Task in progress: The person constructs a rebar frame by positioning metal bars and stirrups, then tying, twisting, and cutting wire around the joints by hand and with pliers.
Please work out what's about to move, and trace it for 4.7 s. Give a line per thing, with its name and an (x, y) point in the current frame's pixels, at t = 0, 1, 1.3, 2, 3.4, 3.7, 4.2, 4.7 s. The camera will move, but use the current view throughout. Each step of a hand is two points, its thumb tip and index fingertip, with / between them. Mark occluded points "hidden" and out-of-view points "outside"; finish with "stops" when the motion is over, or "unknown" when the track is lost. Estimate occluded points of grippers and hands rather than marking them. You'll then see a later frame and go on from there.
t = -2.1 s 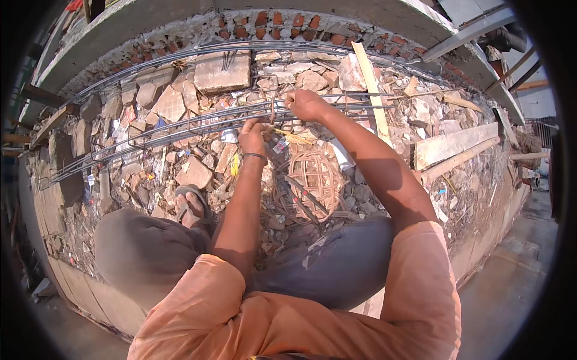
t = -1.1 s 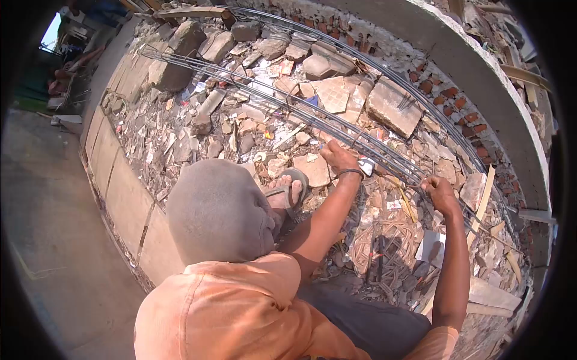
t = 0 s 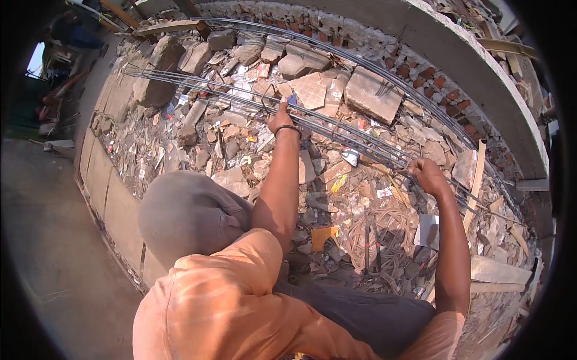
long steel rebar frame: (350, 137) (361, 138) (373, 145) (358, 138) (356, 139) (357, 138) (360, 139) (365, 142)
left hand: (285, 99)/(284, 105) (292, 103)/(304, 102) (299, 112)/(307, 118) (419, 182)/(420, 183) (417, 187)/(413, 190) (422, 181)/(414, 186) (422, 184)/(414, 182) (423, 177)/(418, 173)
right hand: (412, 171)/(416, 173) (427, 180)/(430, 180) (433, 181)/(430, 183) (429, 170)/(428, 171) (435, 169)/(431, 168) (435, 169)/(437, 173) (437, 169)/(438, 173) (431, 169)/(428, 171)

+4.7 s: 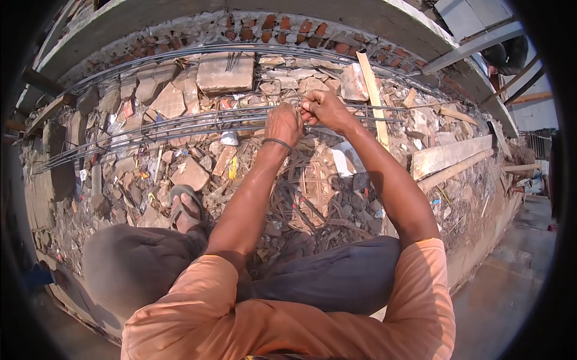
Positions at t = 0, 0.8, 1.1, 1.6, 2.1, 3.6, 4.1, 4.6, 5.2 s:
left hand: (298, 116)/(292, 115) (296, 116)/(287, 112) (298, 112)/(292, 105) (298, 132)/(297, 127) (292, 104)/(286, 109) (286, 108)/(278, 111) (295, 114)/(300, 108) (299, 125)/(293, 115) (297, 121)/(291, 107)
right hand: (304, 104)/(303, 108) (310, 108)/(310, 105) (308, 109)/(305, 108) (305, 102)/(306, 101) (303, 107)/(304, 105) (305, 129)/(302, 125) (309, 122)/(307, 118) (305, 110)/(308, 116) (302, 117)/(300, 114)

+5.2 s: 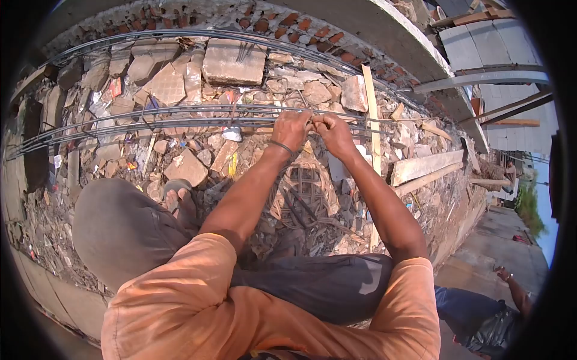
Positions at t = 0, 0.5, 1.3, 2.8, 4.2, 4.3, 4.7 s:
long steel rebar frame: (232, 116) (229, 116) (243, 119) (270, 122) (171, 117) (175, 118) (178, 117)
left hand: (311, 127)/(308, 113) (310, 125)/(304, 113) (311, 126)/(302, 119) (320, 138)/(316, 135) (113, 117)/(113, 117) (117, 117)/(113, 114) (140, 128)/(127, 115)
right hand: (318, 125)/(315, 121) (313, 120)/(312, 116) (313, 118)/(310, 118) (366, 87)/(366, 84) (200, 142)/(195, 142) (199, 148)/(195, 149) (182, 117)/(182, 115)

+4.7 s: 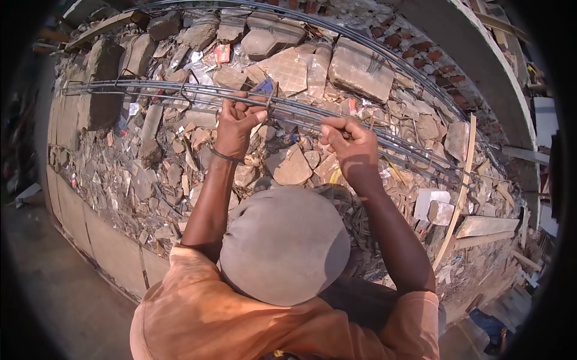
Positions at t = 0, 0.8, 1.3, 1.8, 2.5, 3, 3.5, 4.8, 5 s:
thin tie wire: (347, 135) (274, 100) (272, 101) (271, 102) (264, 106) (267, 105) (261, 103) (259, 117) (261, 113)
left hand: (263, 115)/(248, 94) (256, 115)/(248, 93) (264, 122)/(250, 88) (253, 102)/(230, 99) (260, 87)/(253, 86) (264, 86)/(256, 88) (251, 88)/(249, 89) (254, 123)/(253, 115) (256, 120)/(261, 120)
right hand: (326, 125)/(324, 121) (276, 96)/(279, 103) (284, 97)/(288, 106) (276, 96)/(277, 102) (277, 106)/(274, 108) (281, 110)/(287, 113) (266, 114)/(264, 99) (262, 115)/(264, 106) (268, 111)/(278, 106)

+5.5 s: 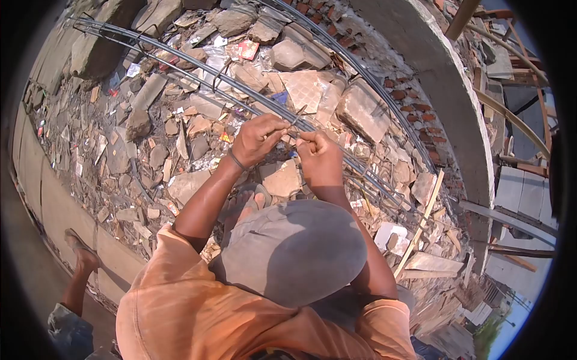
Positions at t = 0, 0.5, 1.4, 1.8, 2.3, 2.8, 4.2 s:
long steel rebar frame: (325, 147) (323, 144) (368, 178) (365, 175) (363, 174) (334, 160) (322, 143)
red-tipped metal pliers: hidden hidden (381, 265) (344, 243) (374, 234) (338, 166) (314, 130)
left hand: (285, 132)/(286, 127) (280, 142)/(289, 128) (298, 130)/(303, 125) (287, 120)/(292, 117) (271, 151)/(264, 136) (281, 129)/(280, 121) (289, 112)/(295, 125)
right hand: (301, 143)/(302, 140) (298, 129)/(301, 125) (396, 246)/(390, 247) (338, 262)/(355, 249) (373, 256)/(372, 246) (370, 191)/(366, 160) (358, 129)/(360, 119)

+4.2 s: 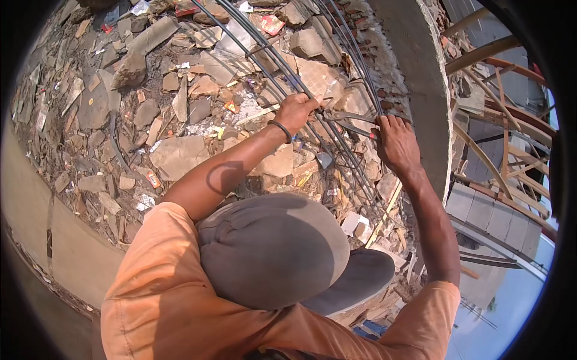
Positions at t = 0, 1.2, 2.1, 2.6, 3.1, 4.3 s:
red-tipped metal pliers: (348, 122) (341, 139) (345, 126) (347, 118) (350, 104) (343, 139)
left hand: (320, 99)/(317, 111) (352, 130)/(357, 143) (343, 126)/(347, 133) (311, 97)/(306, 104) (319, 97)/(314, 110) (347, 120)/(356, 129)
right hand: (380, 131)/(382, 123) (365, 174)/(370, 144) (382, 155)/(373, 121) (377, 124)/(383, 118) (369, 99)/(373, 94) (356, 177)/(373, 152)

